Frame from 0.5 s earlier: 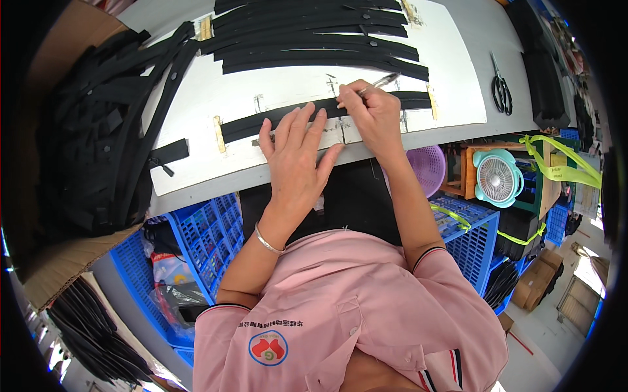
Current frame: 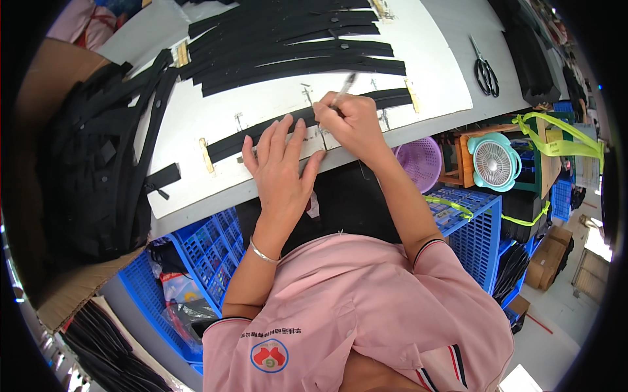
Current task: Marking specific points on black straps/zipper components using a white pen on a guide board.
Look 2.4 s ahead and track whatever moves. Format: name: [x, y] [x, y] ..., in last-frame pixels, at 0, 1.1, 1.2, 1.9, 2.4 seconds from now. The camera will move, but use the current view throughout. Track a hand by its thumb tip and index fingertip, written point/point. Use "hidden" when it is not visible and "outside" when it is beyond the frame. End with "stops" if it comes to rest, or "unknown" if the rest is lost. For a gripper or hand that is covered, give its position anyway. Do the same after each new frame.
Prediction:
white marking pen: [339, 96] [402, 87] [406, 87] [389, 86] [374, 61]
long black zipper strap: [308, 117] [316, 118] [316, 118] [286, 124] [296, 67]
left hand: [319, 155]/[303, 125] [370, 109]/[367, 100] [370, 109]/[367, 100] [203, 107]/[184, 95] [162, 108]/[153, 108]
right hand: [319, 107]/[320, 113] [379, 83]/[378, 88] [380, 84]/[378, 89] [372, 88]/[376, 79] [346, 58]/[366, 40]

